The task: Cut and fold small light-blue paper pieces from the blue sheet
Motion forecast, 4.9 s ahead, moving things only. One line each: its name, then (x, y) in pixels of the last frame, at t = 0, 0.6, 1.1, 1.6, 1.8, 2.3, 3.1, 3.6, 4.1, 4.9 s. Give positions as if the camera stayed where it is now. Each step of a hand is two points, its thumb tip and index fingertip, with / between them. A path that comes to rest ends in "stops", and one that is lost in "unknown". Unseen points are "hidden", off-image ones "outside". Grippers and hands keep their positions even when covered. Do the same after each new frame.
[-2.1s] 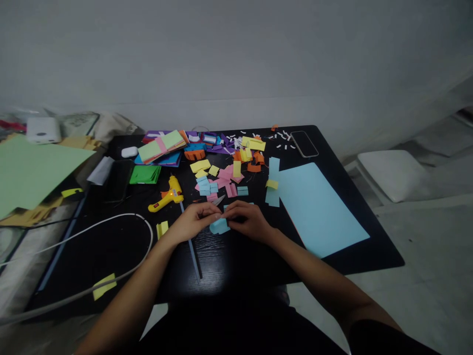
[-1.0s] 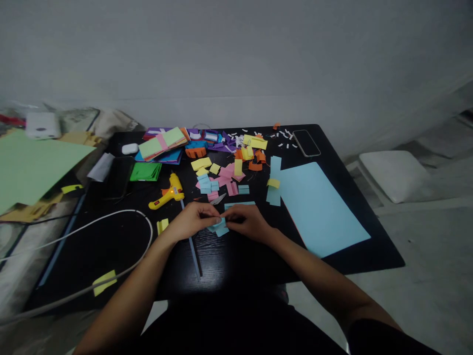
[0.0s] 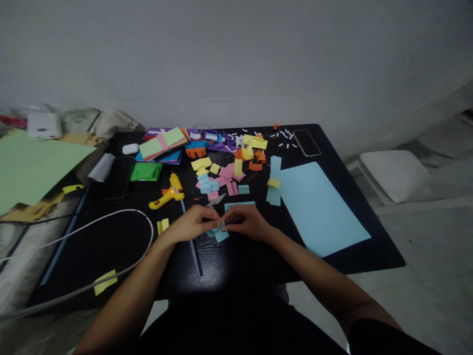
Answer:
small folded light-blue paper piece: (220, 232) (219, 231) (220, 231) (223, 232) (222, 224) (225, 215) (225, 213) (224, 211) (225, 210) (227, 208)
left hand: (223, 224)/(221, 230) (221, 219)/(220, 227) (221, 233)/(220, 227) (222, 231)/(217, 231) (222, 219)/(217, 221) (224, 210)/(221, 208) (225, 213)/(221, 209) (222, 210)/(221, 203) (216, 204)/(221, 196) (220, 210)/(223, 199)
right hand: (221, 232)/(221, 222) (223, 235)/(228, 227) (223, 239)/(227, 231) (223, 236)/(229, 229) (224, 227)/(228, 221) (228, 211)/(229, 206) (227, 214)/(226, 208) (228, 213)/(226, 203) (232, 204)/(229, 197) (230, 211)/(230, 209)

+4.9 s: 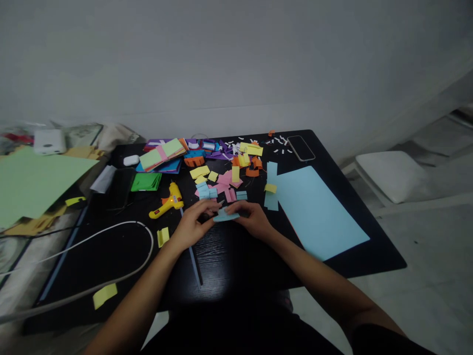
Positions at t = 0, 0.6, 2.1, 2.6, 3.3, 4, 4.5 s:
small folded light-blue paper piece: (225, 215) (223, 236) (226, 217) stops
left hand: (219, 217)/(221, 206) (221, 217)/(221, 209) (221, 219)/(224, 216) (222, 221)/(226, 218) (221, 220)/(223, 216) stops
right hand: (228, 218)/(228, 216) (223, 230)/(224, 216) (227, 216)/(231, 203) (227, 216)/(231, 208) stops

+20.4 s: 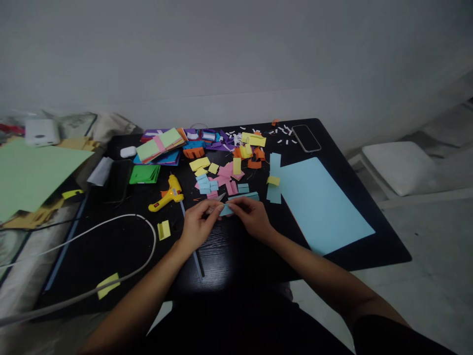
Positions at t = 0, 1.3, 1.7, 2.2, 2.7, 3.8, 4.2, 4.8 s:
small folded light-blue paper piece: (226, 209) (228, 206) (227, 210) (225, 213) (225, 211) (224, 209) (223, 201) (224, 200)
left hand: (222, 208)/(223, 207) (221, 205)/(222, 205) (220, 208)/(220, 210) (215, 200)/(215, 204) (223, 207)/(218, 199) (223, 209)/(218, 199) (221, 208)/(224, 206) (224, 207)/(218, 206)

